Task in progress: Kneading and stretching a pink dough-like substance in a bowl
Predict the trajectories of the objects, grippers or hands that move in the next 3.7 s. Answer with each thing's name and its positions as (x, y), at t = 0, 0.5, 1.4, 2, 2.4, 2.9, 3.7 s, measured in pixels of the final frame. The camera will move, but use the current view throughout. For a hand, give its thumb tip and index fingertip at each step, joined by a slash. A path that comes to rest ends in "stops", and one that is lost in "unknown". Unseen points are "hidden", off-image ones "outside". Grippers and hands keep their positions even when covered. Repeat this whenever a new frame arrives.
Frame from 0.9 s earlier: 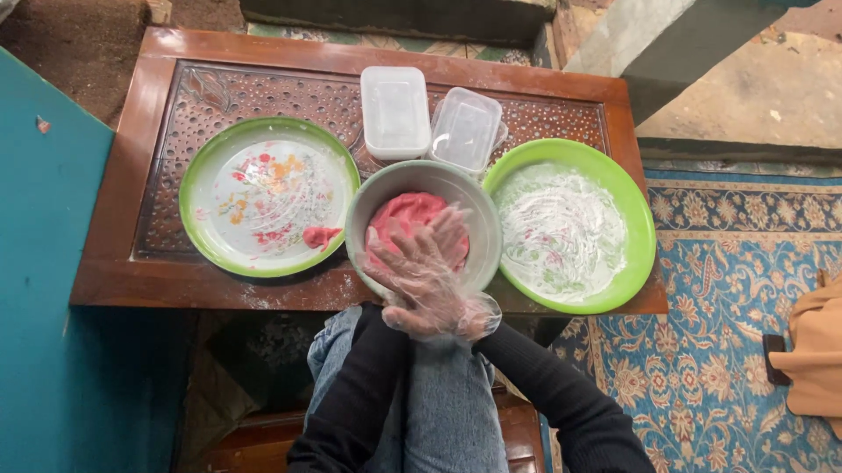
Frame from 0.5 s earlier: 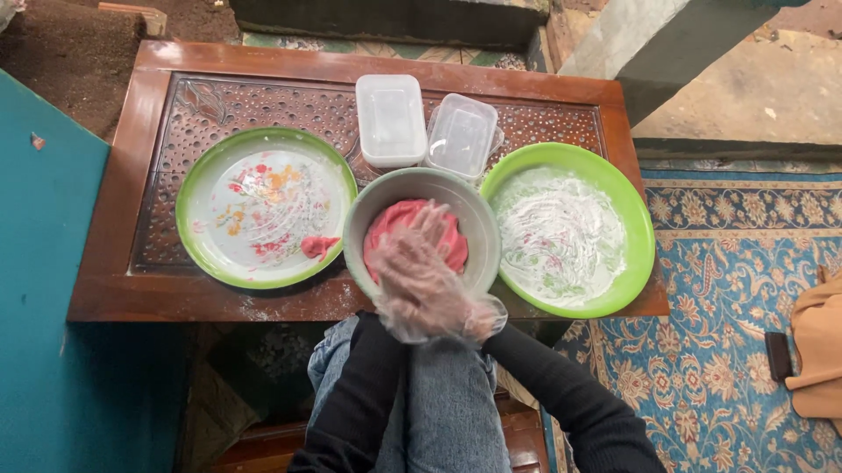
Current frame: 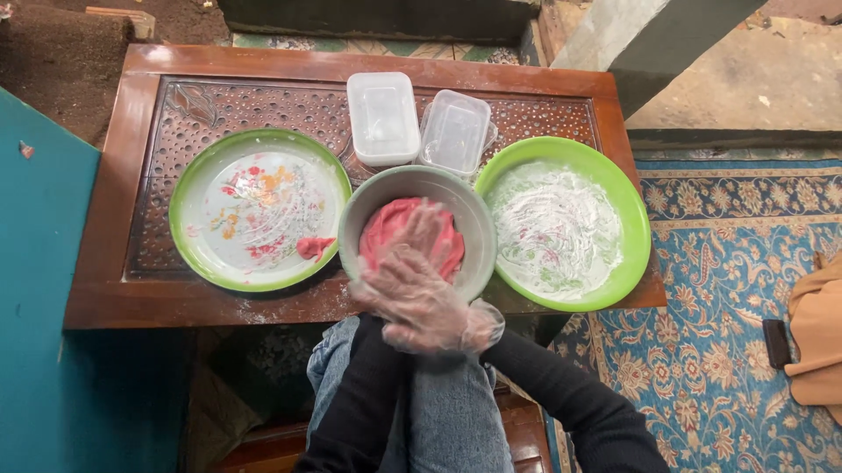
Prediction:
small pink dough ball: hidden hidden (421, 267) (491, 250) (531, 241) (575, 230) (530, 206)
left hand: (399, 240)/(420, 220) (393, 281)/(389, 222) (384, 224)/(417, 199) (496, 262)/(465, 242) (495, 276)/(484, 226) (469, 253)/(468, 210) (471, 255)/(481, 226)
right hand: (380, 323)/(356, 283) (368, 307)/(351, 264) (449, 257)/(429, 234) (460, 253)/(432, 237) (489, 261)/(454, 249) (600, 213)/(589, 209) (534, 205)/(540, 195)

